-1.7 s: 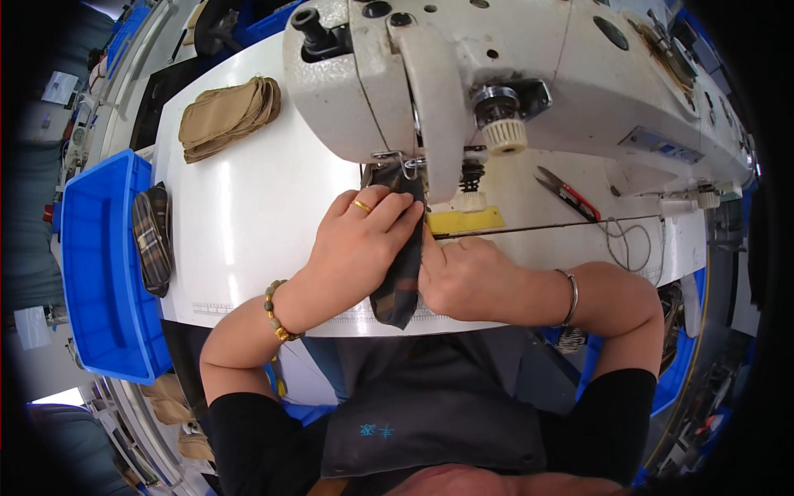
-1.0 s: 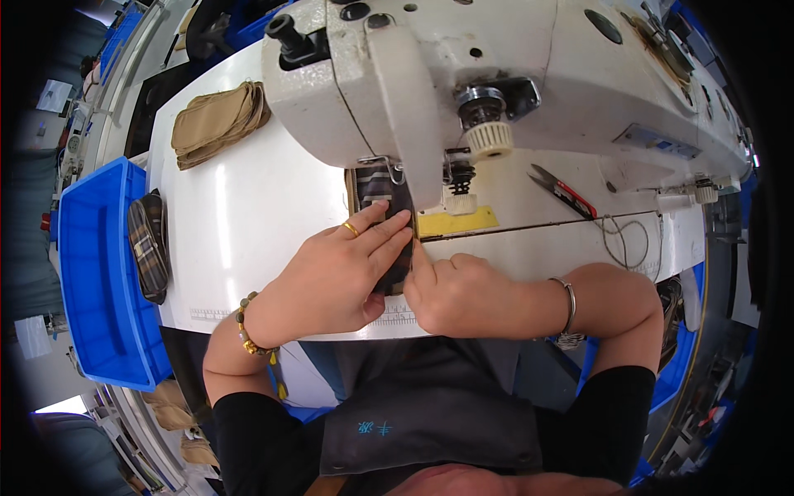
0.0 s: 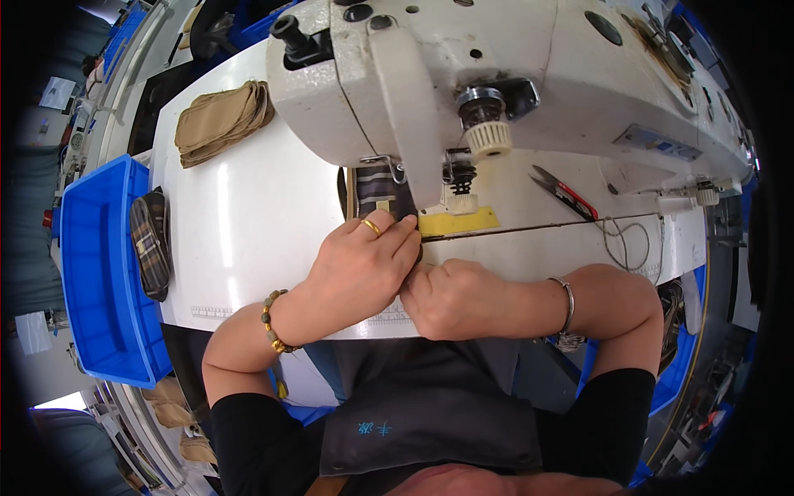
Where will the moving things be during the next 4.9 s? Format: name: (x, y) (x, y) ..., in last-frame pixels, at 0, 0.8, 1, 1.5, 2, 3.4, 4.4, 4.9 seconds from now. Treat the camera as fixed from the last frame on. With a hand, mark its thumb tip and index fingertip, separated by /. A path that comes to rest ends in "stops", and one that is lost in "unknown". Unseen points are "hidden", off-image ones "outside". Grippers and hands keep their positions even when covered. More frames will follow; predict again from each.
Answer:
plaid fabric pouch with tan lining: (381, 202) (383, 174) (386, 175) (387, 176) (392, 177) (386, 175) (386, 172) (350, 158)
left hand: (395, 262)/(413, 230) (382, 217)/(392, 194) (378, 209)/(391, 191) (386, 212)/(391, 193) (399, 226)/(407, 210) (398, 184)/(402, 166) (392, 185)/(368, 181) (381, 198)/(384, 179)
right hand: (425, 295)/(430, 287) (424, 226)/(434, 223) (428, 210)/(434, 206) (430, 205)/(434, 203) (434, 232)/(440, 230) (435, 221)/(419, 190) (423, 188)/(423, 191) (426, 190)/(428, 192)

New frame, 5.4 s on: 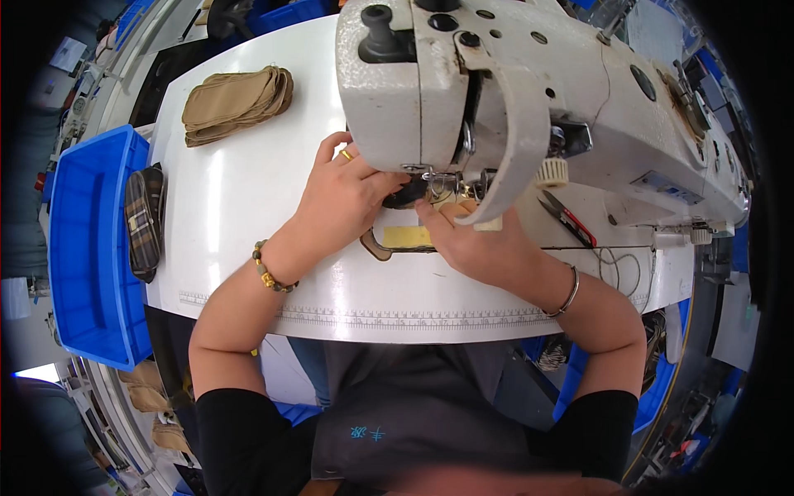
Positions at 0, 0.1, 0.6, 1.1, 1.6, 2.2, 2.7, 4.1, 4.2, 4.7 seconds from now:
plaid fabric pouch with tan lining: (403, 190) (404, 190) (406, 198) (406, 199) (407, 200) (354, 129) (341, 125) (324, 172) (323, 172) (330, 168)
left hand: (383, 197)/(400, 185) (384, 194)/(399, 185) (397, 201)/(407, 186) (404, 197)/(408, 187) (404, 202)/(410, 191) (407, 186)/(411, 176) (405, 188)/(411, 179) (408, 177)/(407, 163) (407, 179)/(406, 165) (387, 207)/(401, 181)
right hand: (446, 223)/(433, 207) (445, 230)/(422, 206) (434, 244)/(419, 216) (432, 234)/(415, 200) (447, 225)/(430, 199) (446, 216)/(432, 195) (446, 210)/(434, 198) (442, 216)/(433, 201) (442, 219)/(432, 204) (437, 222)/(424, 199)

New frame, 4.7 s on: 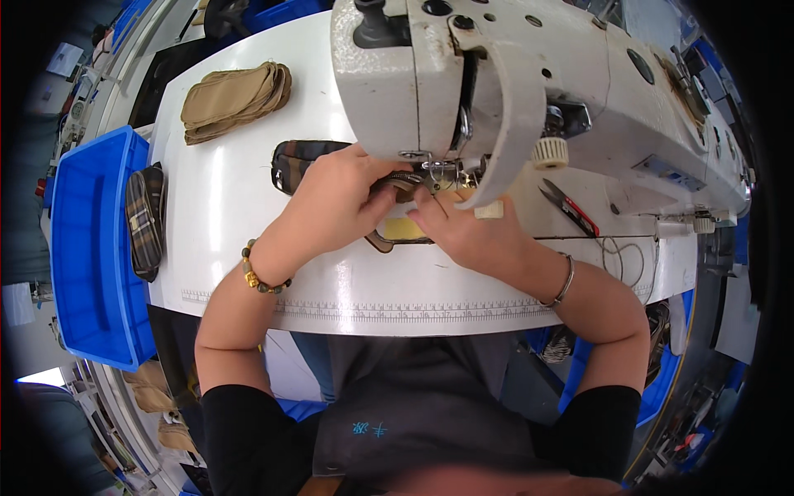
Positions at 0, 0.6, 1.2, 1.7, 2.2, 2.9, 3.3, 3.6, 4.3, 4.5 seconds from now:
plaid fabric pouch with tan lining: (330, 161) (331, 165) (335, 166) (331, 167) (326, 169) (334, 181) (320, 175) (320, 177) (320, 206) (321, 213)
left hand: (387, 199)/(401, 173) (387, 204)/(405, 185) (392, 202)/(412, 187) (391, 198)/(413, 179) (396, 204)/(399, 185) (396, 216)/(405, 197) (389, 210)/(413, 193) (393, 210)/(415, 196) (405, 208)/(408, 192) (410, 206)/(412, 190)
right hand: (438, 214)/(424, 190) (442, 219)/(434, 203) (440, 228)/(424, 199) (442, 228)/(429, 194) (438, 226)/(424, 192) (444, 229)/(433, 207) (444, 233)/(427, 204) (446, 234)/(434, 210) (433, 214)/(437, 212) (434, 216)/(435, 212)

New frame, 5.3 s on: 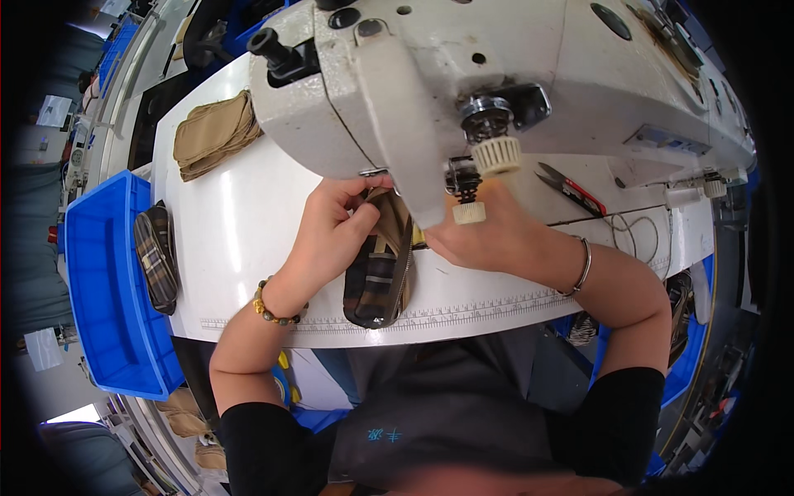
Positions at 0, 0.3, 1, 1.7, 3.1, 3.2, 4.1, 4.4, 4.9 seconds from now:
plaid fabric pouch with tan lining: (380, 254) (378, 254) (386, 254) (399, 255) (396, 246) (398, 245) (403, 233) (386, 216) (394, 210)
left hand: (368, 204)/(389, 184) (365, 200)/(391, 182) (391, 199)/(398, 186) (396, 210)/(398, 195) (400, 243)/(416, 217) (400, 238)/(410, 216) (403, 228)/(415, 210) (400, 255)/(413, 236) (405, 252)/(417, 231)
right hand: (435, 226)/(436, 219) (427, 235)/(410, 219) (440, 227)/(427, 208) (449, 221)/(442, 210) (430, 276)/(442, 273) (433, 285)/(444, 279) (437, 266)/(434, 241) (439, 289)/(441, 271) (443, 290)/(441, 272)

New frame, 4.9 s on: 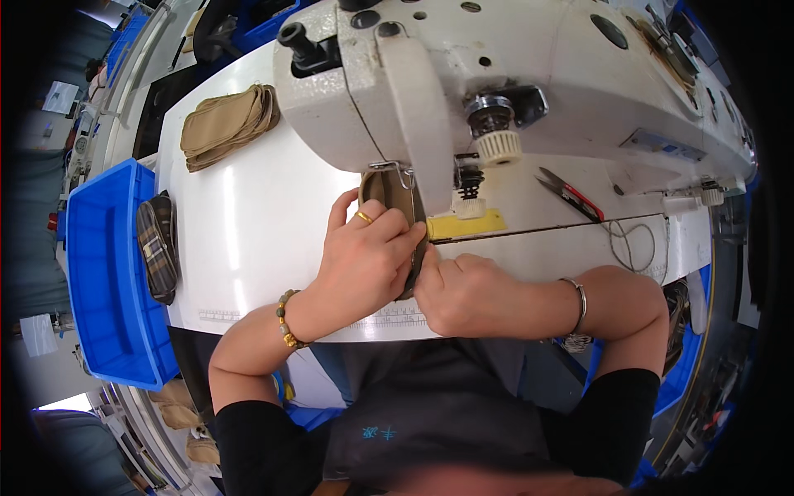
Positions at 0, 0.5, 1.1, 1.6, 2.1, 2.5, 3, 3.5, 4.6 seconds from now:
plaid fabric pouch with tan lining: (396, 208) (405, 205) (365, 192) (369, 191) (384, 187) (380, 189) (380, 189) (384, 187) (349, 172)
left hand: (405, 250)/(418, 229) (400, 206)/(416, 185) (388, 247)/(388, 227) (388, 238)/(392, 231) (402, 255)/(410, 212) (389, 248)/(405, 225) (394, 235)/(403, 223) (401, 246)/(418, 231) (388, 204)/(395, 193)
right hand: (441, 289)/(440, 271) (436, 258)/(442, 250) (434, 267)/(440, 254) (431, 243)/(426, 229) (426, 226)/(426, 220) (440, 247)/(445, 243) (438, 244)/(439, 235) (444, 267)/(431, 243) (439, 232)/(425, 208)

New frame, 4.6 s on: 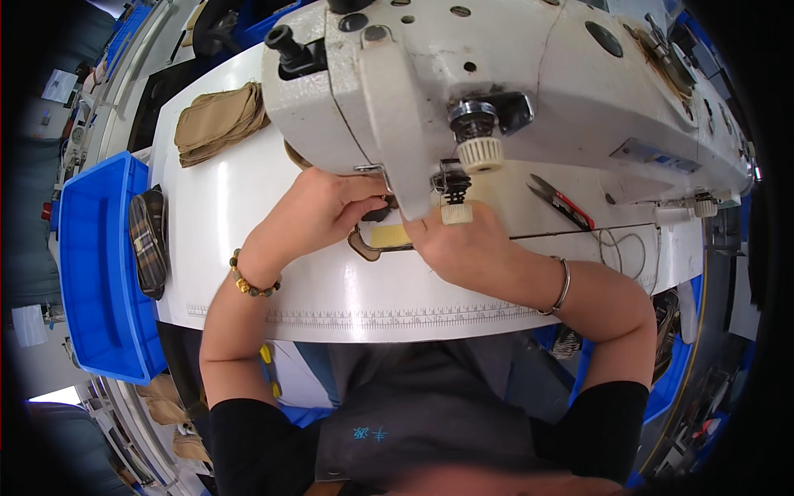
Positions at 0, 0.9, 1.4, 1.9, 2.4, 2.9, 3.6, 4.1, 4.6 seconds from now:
plaid fabric pouch with tan lining: (341, 172) (316, 171) (313, 180) (344, 176) (306, 166) (307, 166) (336, 149) (341, 143) (337, 150)
left hand: (379, 206)/(386, 195) (382, 213)/(394, 199) (385, 220)/(389, 198) (369, 209)/(382, 191) (379, 206)/(391, 191) (376, 204)/(385, 191) (379, 194)/(390, 182) (372, 199)/(388, 180) (375, 200)/(393, 184)
right hand: (429, 235)/(416, 211) (436, 227)/(418, 198) (437, 229)/(439, 224) (431, 223)/(443, 218) (439, 235)/(448, 233) (441, 214)/(450, 213) (422, 193)/(425, 190) (433, 194)/(418, 182) (425, 195)/(414, 187)

